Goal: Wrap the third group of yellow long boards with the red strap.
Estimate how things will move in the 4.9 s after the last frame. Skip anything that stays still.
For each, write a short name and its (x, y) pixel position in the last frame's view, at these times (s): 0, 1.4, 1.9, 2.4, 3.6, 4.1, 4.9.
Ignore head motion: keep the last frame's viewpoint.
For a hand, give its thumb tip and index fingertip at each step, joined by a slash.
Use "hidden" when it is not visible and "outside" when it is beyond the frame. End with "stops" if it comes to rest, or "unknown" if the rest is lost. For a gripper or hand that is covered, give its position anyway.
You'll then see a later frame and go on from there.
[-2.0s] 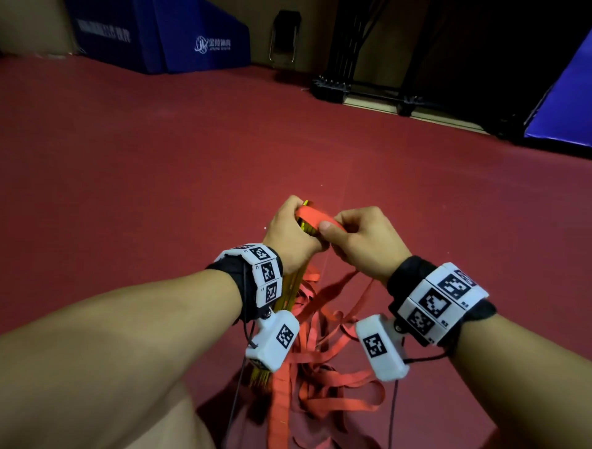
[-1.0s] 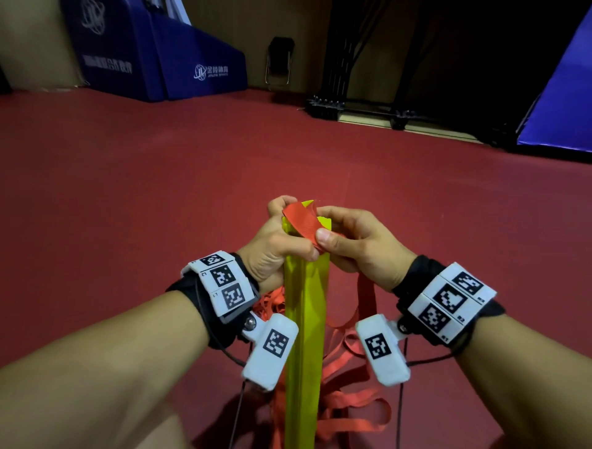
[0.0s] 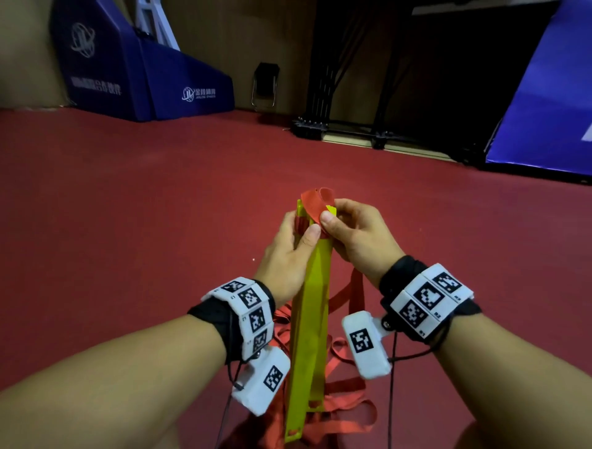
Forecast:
bundle of yellow long boards: (312, 305) (303, 324) (288, 305) (290, 299) (299, 294) (302, 293) (289, 290)
red strap: (356, 292) (360, 310) (349, 298) (332, 292) (339, 285) stops
left hand: (318, 225)/(318, 212) (322, 214)/(313, 196) (286, 191)/(290, 189) (283, 195)/(291, 206) (291, 197)/(296, 200) (300, 205)/(303, 229) (292, 199)/(297, 240)
right hand: (320, 213)/(314, 213) (326, 210)/(324, 239) (318, 227)/(314, 248) (326, 224)/(325, 239) (311, 216)/(304, 214) (305, 218)/(297, 199) (308, 211)/(299, 200)

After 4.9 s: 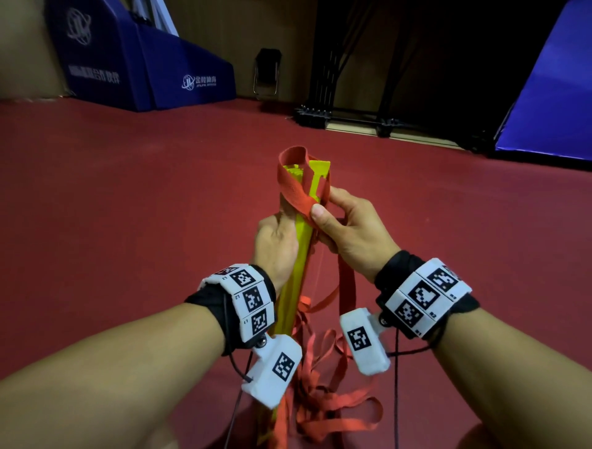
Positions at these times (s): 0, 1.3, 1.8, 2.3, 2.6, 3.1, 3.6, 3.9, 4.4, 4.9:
bundle of yellow long boards: (290, 292) (293, 292) (299, 294) (318, 302) (299, 305) (301, 306) (311, 305) (314, 300) (308, 294) (290, 303)
red strap: (347, 282) (344, 283) (352, 284) (352, 288) (353, 289) (336, 288) (350, 288) (342, 289) stops
left hand: (293, 191)/(299, 235) (282, 180)/(317, 220) (262, 186)/(290, 223) (344, 258)/(309, 216) (324, 256)/(322, 227) (312, 267)/(323, 232) (318, 250)/(323, 227) (330, 242)/(322, 227) (338, 248)/(302, 211) (318, 242)/(299, 217)
right hand: (311, 204)/(301, 192) (309, 212)/(295, 206) (315, 211)/(319, 218) (302, 223)/(307, 229) (295, 226)/(297, 227) (318, 225)/(314, 208) (316, 222)/(312, 204) (317, 217)/(314, 201) (300, 217)/(309, 204) (316, 227)/(320, 235)

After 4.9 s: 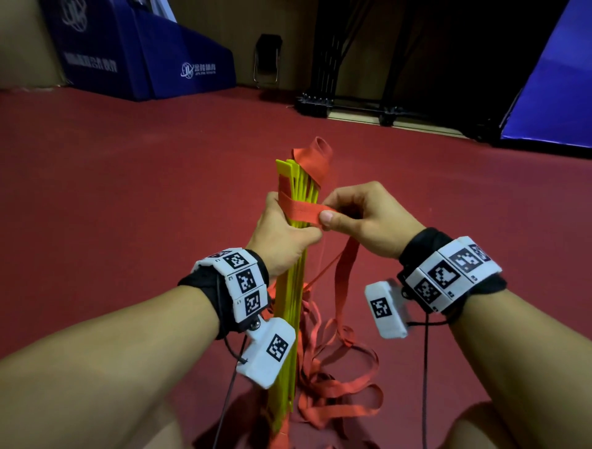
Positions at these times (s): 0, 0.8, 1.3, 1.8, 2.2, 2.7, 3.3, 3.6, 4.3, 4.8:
bundle of yellow long boards: (291, 292) (307, 294) (308, 287) (305, 275) (298, 274) (313, 280) (310, 280) (293, 276) (305, 275) (306, 264)
red strap: (343, 276) (342, 273) (353, 272) (356, 272) (346, 271) (348, 271) (339, 273) (352, 276) (360, 272) (340, 266)
left hand: (320, 230)/(300, 205) (320, 247)/(336, 214) (328, 237)/(327, 221) (315, 221)/(317, 207) (310, 211)/(310, 205) (308, 225)/(311, 210) (320, 228)/(312, 205) (303, 218)/(290, 201) (320, 225)/(318, 208) (313, 227)/(302, 204)
right hand: (317, 215)/(322, 222) (315, 213)/(305, 194) (319, 206)/(311, 202) (321, 203)/(323, 197) (323, 212)/(324, 198) (320, 212)/(313, 198) (304, 210)/(308, 197) (318, 207)/(323, 226) (333, 212)/(339, 225) (328, 209)/(317, 203)

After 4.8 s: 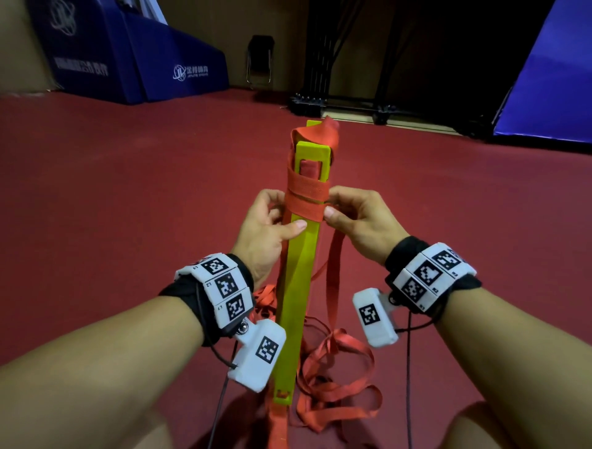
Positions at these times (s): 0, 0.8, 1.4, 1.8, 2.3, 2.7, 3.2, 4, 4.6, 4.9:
bundle of yellow long boards: (299, 267) (305, 280) (296, 270) (299, 263) (297, 256) (307, 273) (292, 269) (299, 269) (306, 248) (308, 256)
red strap: (333, 268) (336, 274) (349, 273) (340, 269) (350, 267) (350, 270) (344, 269) (350, 267) (349, 269) (354, 272)
left hand: (305, 229)/(293, 206) (319, 238)/(312, 203) (310, 238)/(303, 204) (305, 230)/(291, 198) (305, 213)/(312, 194) (326, 232)/(322, 205) (309, 230)/(299, 198) (307, 220)/(308, 197) (310, 216)/(296, 195) (316, 216)/(309, 191)
right hand: (320, 210)/(309, 205) (302, 216)/(320, 219) (320, 223)/(326, 229) (318, 213)/(323, 215) (312, 208)/(322, 216) (305, 211)/(325, 223) (322, 221)/(319, 231) (318, 205)/(323, 203) (317, 202)/(324, 216) (315, 201)/(325, 218)

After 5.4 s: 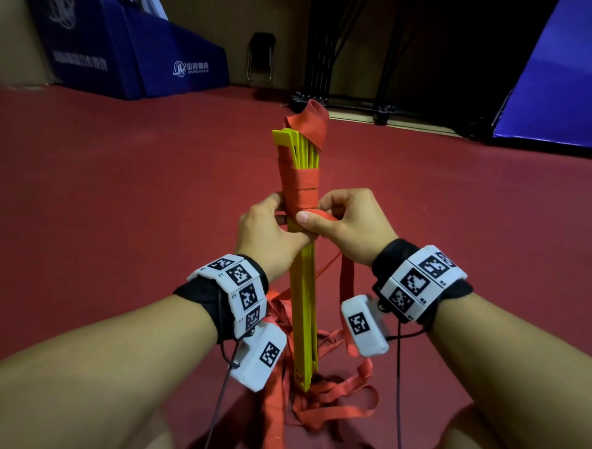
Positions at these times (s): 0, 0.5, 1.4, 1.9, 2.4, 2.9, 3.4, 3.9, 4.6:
bundle of yellow long boards: (302, 256) (292, 256) (300, 267) (312, 254) (307, 256) (302, 256) (300, 260) (298, 259) (307, 245)
red strap: (347, 273) (351, 272) (360, 272) (356, 272) (360, 269) (342, 267) (342, 267) (355, 269) (335, 263)
left hand: (316, 229)/(304, 205) (310, 231)/(300, 203) (312, 236)/(311, 206) (312, 230)/(320, 202) (302, 216)/(310, 206) (295, 216)/(296, 196) (325, 233)/(312, 199) (315, 233)/(315, 205) (319, 224)/(327, 192)
right hand: (297, 213)/(317, 224) (317, 222)/(328, 235) (310, 223)/(320, 219) (308, 223)/(305, 213) (319, 208)/(320, 222) (322, 220)/(327, 234) (314, 216)/(324, 224) (322, 220)/(329, 225) (320, 204)/(324, 216)

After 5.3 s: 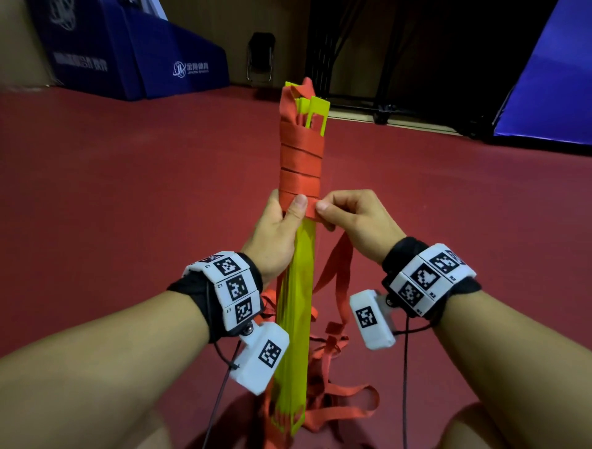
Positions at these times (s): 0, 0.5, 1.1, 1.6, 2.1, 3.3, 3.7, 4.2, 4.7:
bundle of yellow long boards: (300, 259) (297, 263) (295, 248) (290, 258) (297, 258) (293, 255) (296, 249) (300, 241) (305, 229)
red strap: (342, 264) (335, 262) (337, 262) (335, 262) (339, 262) (358, 267) (351, 265) (332, 260) (338, 258)
left hand: (305, 190)/(305, 192) (295, 189)/(307, 197) (283, 183)/(305, 195) (316, 195)/(299, 196) (327, 216)/(304, 200) (301, 221)/(300, 207) (302, 217)/(295, 195) (302, 214)/(298, 198) (295, 206)/(295, 195)
right hand: (312, 203)/(323, 225) (317, 208)/(310, 216) (302, 212)/(318, 221) (302, 210)/(305, 214) (308, 215)/(309, 209) (317, 212)/(322, 240) (325, 209)/(333, 227) (321, 213)/(313, 213) (319, 209)/(320, 205)

